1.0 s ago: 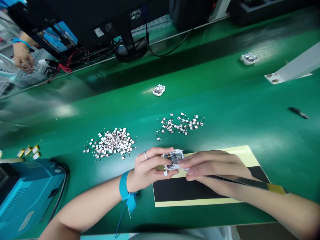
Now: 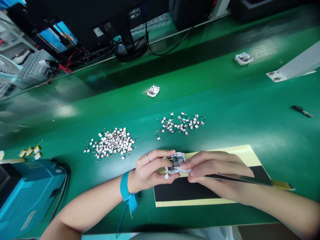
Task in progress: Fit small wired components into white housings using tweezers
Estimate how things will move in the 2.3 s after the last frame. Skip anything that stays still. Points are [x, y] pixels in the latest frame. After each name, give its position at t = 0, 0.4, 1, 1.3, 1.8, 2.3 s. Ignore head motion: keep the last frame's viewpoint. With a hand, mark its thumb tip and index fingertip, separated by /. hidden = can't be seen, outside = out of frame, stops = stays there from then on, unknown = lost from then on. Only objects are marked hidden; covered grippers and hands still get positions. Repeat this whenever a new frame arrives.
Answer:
white plastic housing: [177, 163] [176, 163] [173, 154] [141, 127] [104, 105] [100, 106]
metal tweezers with yellow band: [240, 180] [242, 194] [232, 173] [266, 181] [265, 224] [217, 194]
white plastic housing: [153, 91] [153, 91] [153, 91] [153, 91] [153, 91] [145, 92]
left hand: [179, 176]/[172, 167] [179, 174]/[173, 166] [176, 162]/[172, 157] [142, 134]/[139, 134] [111, 103]/[106, 95] [147, 91]/[143, 84]
right hand: [191, 177]/[190, 179] [191, 182]/[187, 182] [193, 167]/[191, 171] [212, 173]/[216, 179] [212, 209]/[216, 220] [204, 181]/[189, 181]

